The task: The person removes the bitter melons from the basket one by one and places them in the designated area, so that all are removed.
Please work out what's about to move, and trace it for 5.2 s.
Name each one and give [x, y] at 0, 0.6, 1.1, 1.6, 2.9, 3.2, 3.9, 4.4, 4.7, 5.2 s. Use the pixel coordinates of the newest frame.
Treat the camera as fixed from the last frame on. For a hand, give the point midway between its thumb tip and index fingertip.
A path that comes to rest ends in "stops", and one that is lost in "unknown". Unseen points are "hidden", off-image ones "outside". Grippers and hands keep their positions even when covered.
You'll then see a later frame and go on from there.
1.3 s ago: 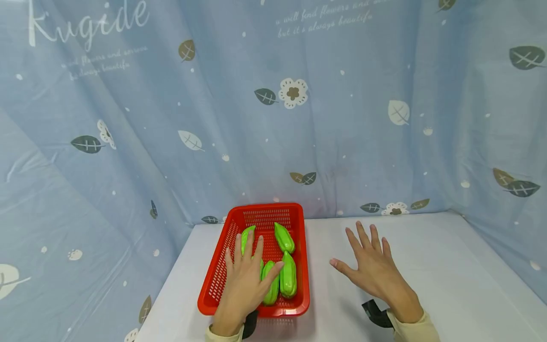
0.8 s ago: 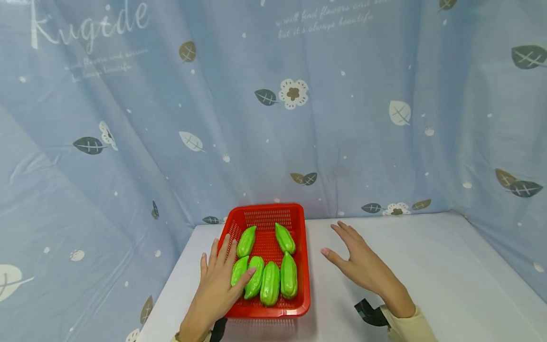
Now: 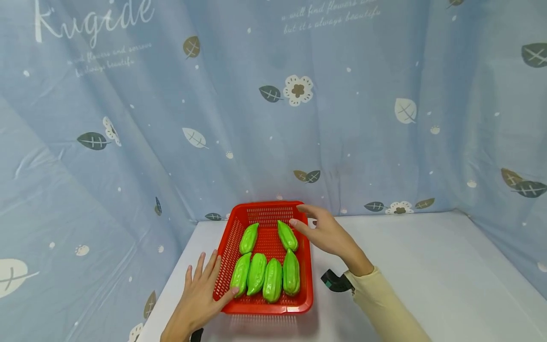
green bitter melon: [288, 237] [288, 237] [288, 237] [286, 240] [280, 237] [281, 236] [278, 235] [274, 232] [273, 230] [275, 227]
right hand: [292, 216] [280, 213] [277, 218] [278, 224] [280, 240] [280, 240] [278, 238] [271, 233] [273, 229] [277, 225]

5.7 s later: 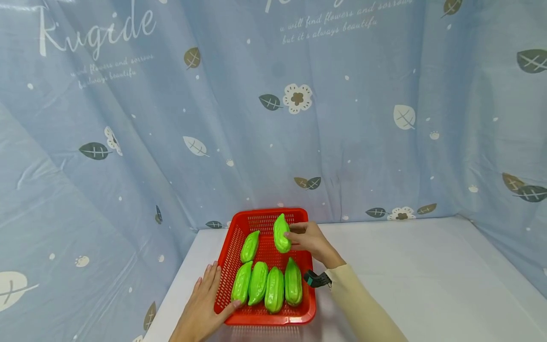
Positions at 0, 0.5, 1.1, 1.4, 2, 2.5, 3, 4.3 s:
green bitter melon: [282, 234] [293, 234] [311, 236] [319, 236] [328, 241] [332, 244] [330, 251] [327, 262]
right hand: [284, 233] [297, 233] [315, 236] [324, 238] [335, 243] [338, 247] [336, 253] [330, 263]

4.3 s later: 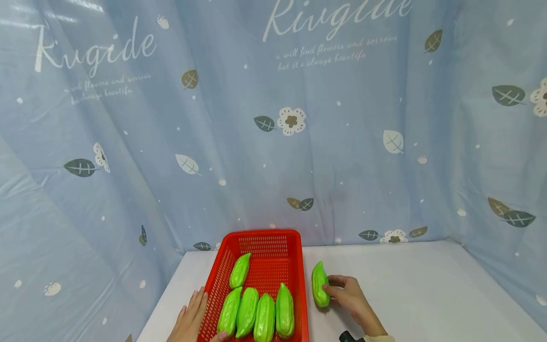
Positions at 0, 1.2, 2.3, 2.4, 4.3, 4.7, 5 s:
right hand: [323, 287] [325, 286] [332, 266] [329, 263] [249, 268] [247, 277] [248, 280]

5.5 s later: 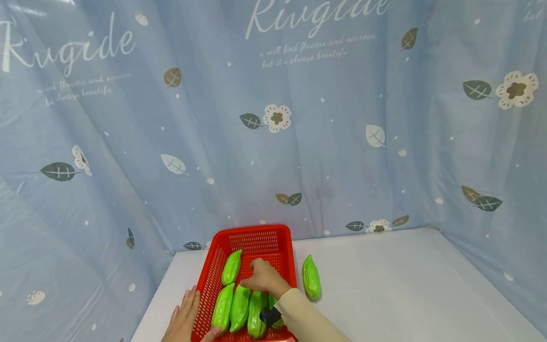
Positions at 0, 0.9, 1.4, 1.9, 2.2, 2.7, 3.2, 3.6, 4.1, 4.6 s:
green bitter melon: [240, 307] [240, 307] [239, 308] [240, 306] [240, 302] [240, 298] [239, 290] [239, 287] [239, 287] [242, 282]
right hand: [243, 280] [241, 297] [239, 299] [238, 295] [238, 292] [239, 287] [238, 281] [238, 279] [239, 277] [243, 276]

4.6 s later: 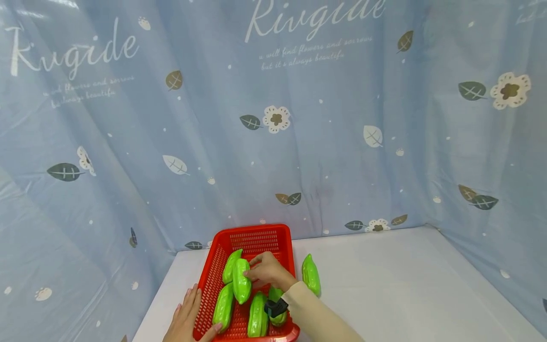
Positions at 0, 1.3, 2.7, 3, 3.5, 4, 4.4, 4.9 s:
green bitter melon: [242, 280] [254, 272] [292, 263] [303, 260] [315, 263] [322, 262] [327, 262] [330, 264]
right hand: [243, 274] [257, 265] [298, 255] [309, 253] [320, 254] [329, 255] [332, 255] [336, 258]

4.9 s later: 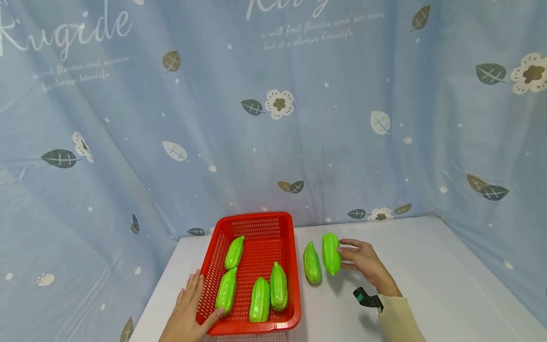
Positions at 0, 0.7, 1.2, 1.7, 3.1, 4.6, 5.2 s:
green bitter melon: [332, 254] [332, 256] [332, 257] [333, 258] [331, 259] [327, 266] [327, 266]
right hand: [338, 248] [339, 250] [338, 252] [339, 253] [337, 254] [319, 229] [277, 231]

